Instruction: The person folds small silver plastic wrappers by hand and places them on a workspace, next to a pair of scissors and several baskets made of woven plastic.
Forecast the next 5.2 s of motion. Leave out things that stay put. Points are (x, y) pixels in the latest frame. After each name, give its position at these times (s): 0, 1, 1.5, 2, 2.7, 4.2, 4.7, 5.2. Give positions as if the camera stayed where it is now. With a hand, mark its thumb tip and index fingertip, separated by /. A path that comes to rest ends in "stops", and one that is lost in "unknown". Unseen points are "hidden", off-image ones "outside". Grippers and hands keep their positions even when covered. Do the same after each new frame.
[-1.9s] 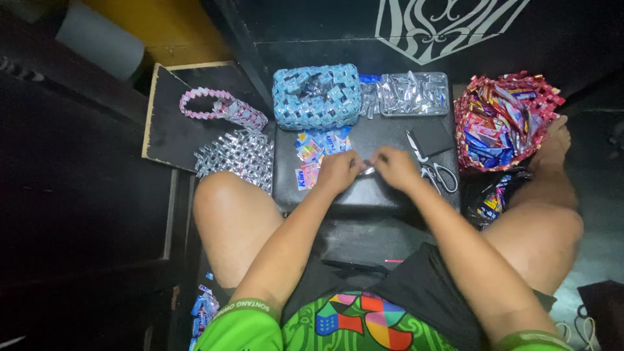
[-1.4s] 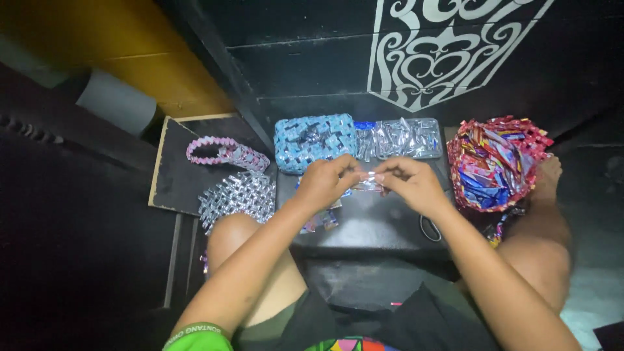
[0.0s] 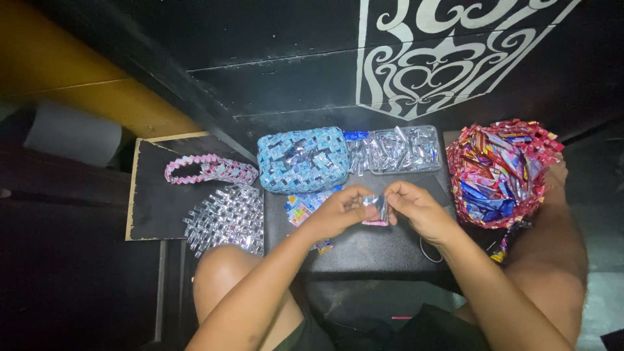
small silver plastic wrapper: (376, 209) (382, 218) (377, 208) (371, 207) (364, 184) (365, 197) (384, 191) (374, 190)
left hand: (375, 211)/(378, 201) (377, 230)/(373, 227) (379, 227)/(370, 223) (378, 224)/(369, 218) (353, 193)/(359, 171) (356, 199)/(360, 180) (375, 213)/(369, 190) (368, 193)/(365, 184)
right hand: (390, 193)/(384, 201) (383, 228)/(388, 219) (389, 195)/(381, 189) (382, 196)/(388, 200) (378, 189)/(374, 179) (381, 199)/(373, 192) (404, 188)/(401, 168) (379, 201)/(382, 174)

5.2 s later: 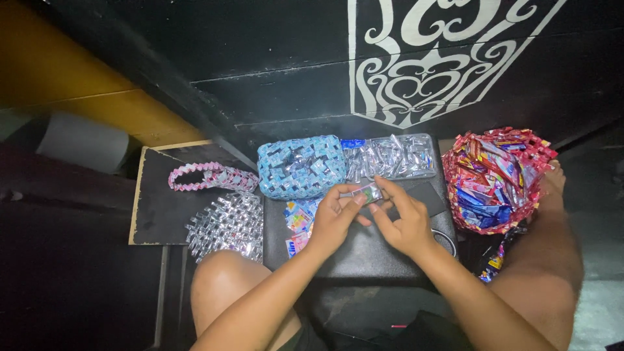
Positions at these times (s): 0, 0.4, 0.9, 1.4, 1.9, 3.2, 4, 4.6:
small silver plastic wrapper: (369, 194) (369, 196) (364, 201) (361, 209) (367, 219) (382, 228) (374, 226) (374, 226)
left hand: (363, 197)/(361, 189) (369, 208)/(366, 195) (364, 208)/(363, 197) (358, 219)/(360, 190) (356, 212)/(359, 192) (377, 250)/(362, 239) (369, 235)/(360, 226) (369, 236)/(363, 230)
right hand: (373, 204)/(376, 178) (380, 199)/(377, 183) (387, 192)/(378, 197) (380, 203)/(373, 206) (378, 205)/(372, 213) (395, 213)/(385, 213) (385, 224)/(372, 208) (383, 231)/(374, 212)

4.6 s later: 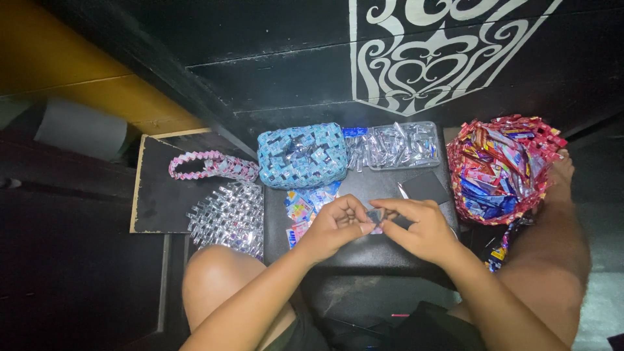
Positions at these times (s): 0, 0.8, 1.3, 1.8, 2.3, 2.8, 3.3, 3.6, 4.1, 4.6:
small silver plastic wrapper: (375, 218) (374, 209) (384, 215) (387, 211) (385, 214) (384, 217) (380, 210) (378, 211) (373, 206) (370, 208)
left hand: (370, 228)/(364, 222) (365, 213)/(356, 208) (384, 226)/(373, 228) (387, 229)/(375, 208) (385, 232)/(380, 215) (382, 236)/(379, 218) (378, 228)/(372, 221) (379, 228)/(369, 225) (368, 212)/(359, 205) (362, 210)/(360, 201)
right hand: (385, 223)/(376, 204) (392, 202)/(380, 198) (400, 202)/(380, 193) (401, 196)/(390, 195) (394, 199)/(388, 202) (394, 198)/(380, 194) (385, 199)/(379, 200) (385, 199)/(372, 196) (380, 216)/(371, 199) (373, 216)/(376, 214)

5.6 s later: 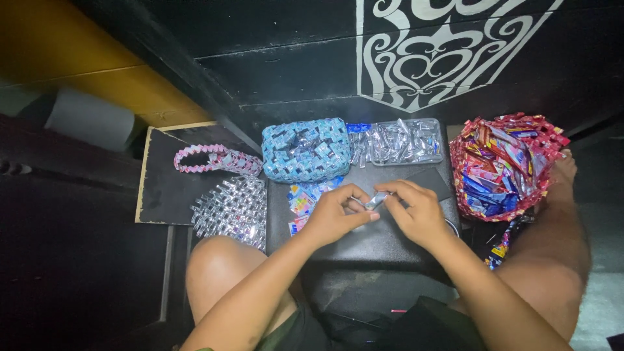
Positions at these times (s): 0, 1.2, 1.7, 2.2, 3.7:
small silver plastic wrapper: (376, 200) (382, 211) (371, 196) (356, 200) (354, 199)
left hand: (371, 217)/(367, 205) (373, 218)/(370, 217) (363, 206)/(364, 194) (349, 193)/(355, 189) (350, 194)/(358, 184)
right hand: (388, 195)/(376, 190) (392, 218)/(387, 211) (380, 203)/(383, 199) (361, 219)/(364, 205) (360, 211)/(363, 227)

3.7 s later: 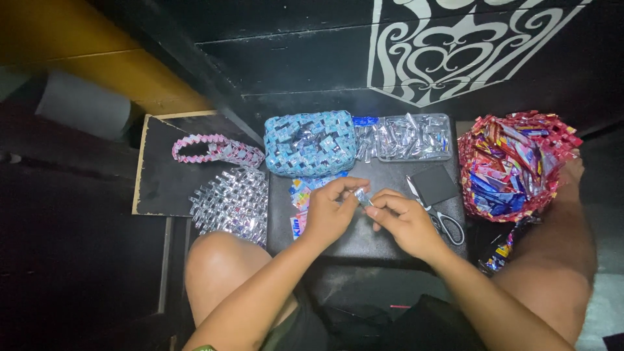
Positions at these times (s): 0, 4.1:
small silver plastic wrapper: (363, 198) (387, 206)
left hand: (358, 192)/(367, 182) (390, 279)/(388, 274)
right hand: (368, 211)/(371, 227) (537, 211)/(535, 179)

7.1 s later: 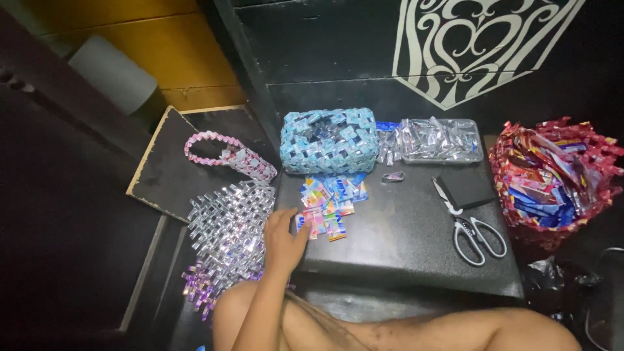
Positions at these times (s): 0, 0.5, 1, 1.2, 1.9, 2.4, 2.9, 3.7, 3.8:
pink and blue Klin wrapper: (306, 224) (306, 224) (297, 225) (292, 220) (366, 215) (367, 220) (375, 228) (379, 228) (381, 229)
left hand: (308, 225)/(296, 211) (305, 227)/(294, 211) (302, 229)/(293, 221) (293, 227)/(286, 223) (363, 215)/(360, 221) (366, 217)/(366, 230) (377, 226)/(365, 230) (368, 227)/(368, 226) (366, 224)/(368, 227)

